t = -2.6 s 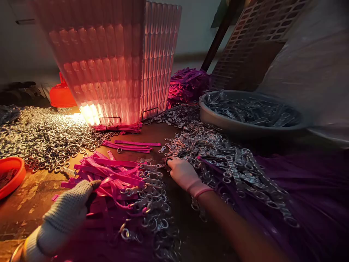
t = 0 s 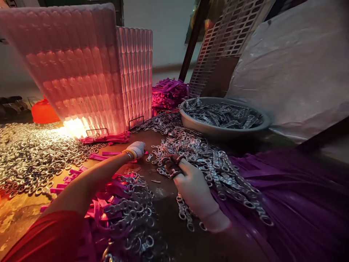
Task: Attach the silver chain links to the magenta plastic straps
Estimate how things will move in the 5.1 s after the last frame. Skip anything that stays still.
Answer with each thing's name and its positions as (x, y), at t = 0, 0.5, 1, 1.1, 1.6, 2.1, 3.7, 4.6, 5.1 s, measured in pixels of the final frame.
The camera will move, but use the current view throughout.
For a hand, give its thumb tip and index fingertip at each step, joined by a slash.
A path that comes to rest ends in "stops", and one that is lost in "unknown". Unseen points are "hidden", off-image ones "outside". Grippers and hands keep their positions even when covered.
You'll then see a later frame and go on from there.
magenta plastic strap: (113, 154) (142, 157) (139, 180) (138, 178) (140, 182) (111, 179) hidden hidden hidden
silver chain link: (165, 164) (156, 163) (150, 172) (152, 170) (149, 177) (128, 179) hidden hidden hidden
left hand: (151, 146)/(149, 145) (146, 157)/(146, 162) (146, 186)/(147, 188) (143, 183)/(147, 188) (145, 185)/(147, 190) (100, 174)/(103, 171) (164, 163)/(161, 175) (148, 166)/(152, 168) unknown
right hand: (172, 168)/(166, 167) (168, 178)/(160, 175) (163, 183)/(155, 180) (163, 184)/(155, 179) (159, 188)/(157, 184) (140, 190)/(139, 187) (165, 172)/(162, 162) (169, 177)/(167, 175) (169, 173)/(167, 178)

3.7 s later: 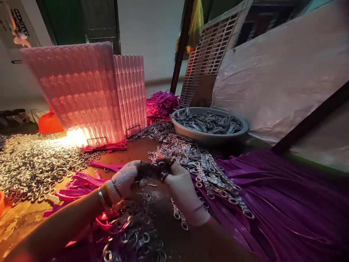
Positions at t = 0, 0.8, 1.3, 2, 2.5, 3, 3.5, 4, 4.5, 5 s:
magenta plastic strap: hidden hidden hidden (120, 148) (105, 174) (117, 175) (134, 177) (133, 183) (126, 189) (129, 195)
silver chain link: (154, 166) (150, 163) (155, 168) (150, 170) (152, 169) (148, 171) (142, 180) (140, 180) (137, 184) (135, 188)
left hand: (155, 163)/(154, 174) (143, 167)/(146, 168) unknown
right hand: (157, 171)/(155, 163) (161, 176)/(159, 175) (162, 174)/(160, 178) (160, 179)/(156, 182) (161, 178)/(157, 180) (160, 186)/(153, 184) (153, 195)/(145, 193) (153, 193)/(146, 192) (150, 199)/(142, 193) (145, 202)/(142, 200)

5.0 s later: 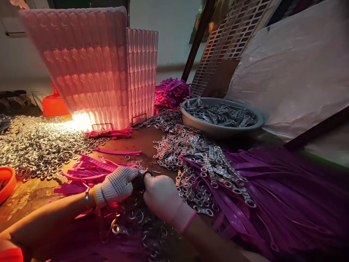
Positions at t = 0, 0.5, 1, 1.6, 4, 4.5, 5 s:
magenta plastic strap: (135, 179) (135, 171) (135, 177) (113, 168) hidden hidden hidden
magenta plastic strap: (119, 153) (119, 153) (119, 153) (119, 153) (107, 150) (117, 146) (126, 142)
silver chain link: hidden hidden hidden (158, 153) (158, 161) stops
left hand: (131, 184)/(136, 186) (136, 176)/(143, 179) (137, 183)/(142, 185) (101, 152)/(106, 156) (145, 149)/(141, 150) unknown
right hand: (151, 186)/(147, 184) (157, 181)/(150, 180) (153, 187)/(150, 185) (160, 159)/(157, 157) (162, 172)/(161, 175) (162, 167)/(164, 171) (165, 172)/(156, 167)

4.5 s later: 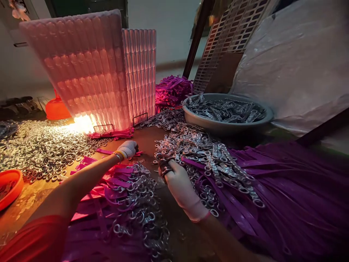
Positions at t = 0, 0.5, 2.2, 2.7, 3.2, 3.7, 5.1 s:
magenta plastic strap: (118, 147) (127, 143) (135, 177) (116, 169) hidden hidden hidden
silver chain link: (161, 162) (159, 160) (144, 174) hidden hidden hidden hidden
silver chain link: hidden hidden hidden (155, 150) (160, 145) (147, 161) (161, 155)
right hand: (161, 167)/(164, 171) (165, 172)/(157, 168) (153, 188)/(149, 184) (158, 156)/(156, 155) (162, 150)/(158, 147) (153, 167)/(149, 155) (167, 162)/(161, 154)

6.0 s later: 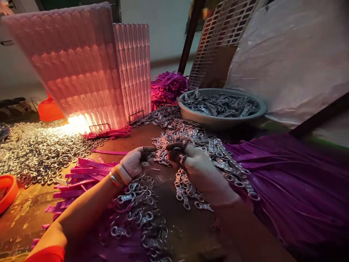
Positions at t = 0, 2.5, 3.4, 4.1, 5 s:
magenta plastic strap: (113, 152) (116, 140) (142, 176) (155, 199) (157, 207)
silver chain link: (166, 153) (149, 143) hidden (164, 163) (165, 170)
left hand: (154, 154)/(156, 150) (139, 143)/(139, 148) (144, 145)/(145, 149) (163, 161)/(161, 166) (155, 175)/(158, 179)
right hand: (171, 154)/(168, 149) (141, 141)/(141, 143) unknown

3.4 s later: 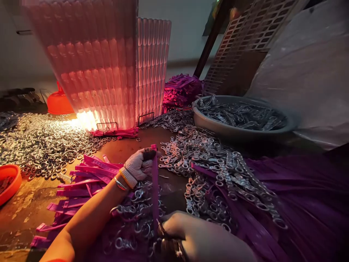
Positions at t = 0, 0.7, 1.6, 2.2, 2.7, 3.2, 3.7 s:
magenta plastic strap: (155, 186) (171, 216) (168, 223) (170, 226) (194, 175) (127, 170) (126, 168)
silver chain link: hidden (177, 172) (177, 180) (180, 176) (242, 178) (156, 188) hidden
left hand: (156, 150)/(157, 155) (179, 171)/(175, 176) (165, 184)/(169, 189) (178, 182)/(176, 187) (185, 170)/(192, 165) (118, 169)/(120, 170) (116, 164)/(122, 165)

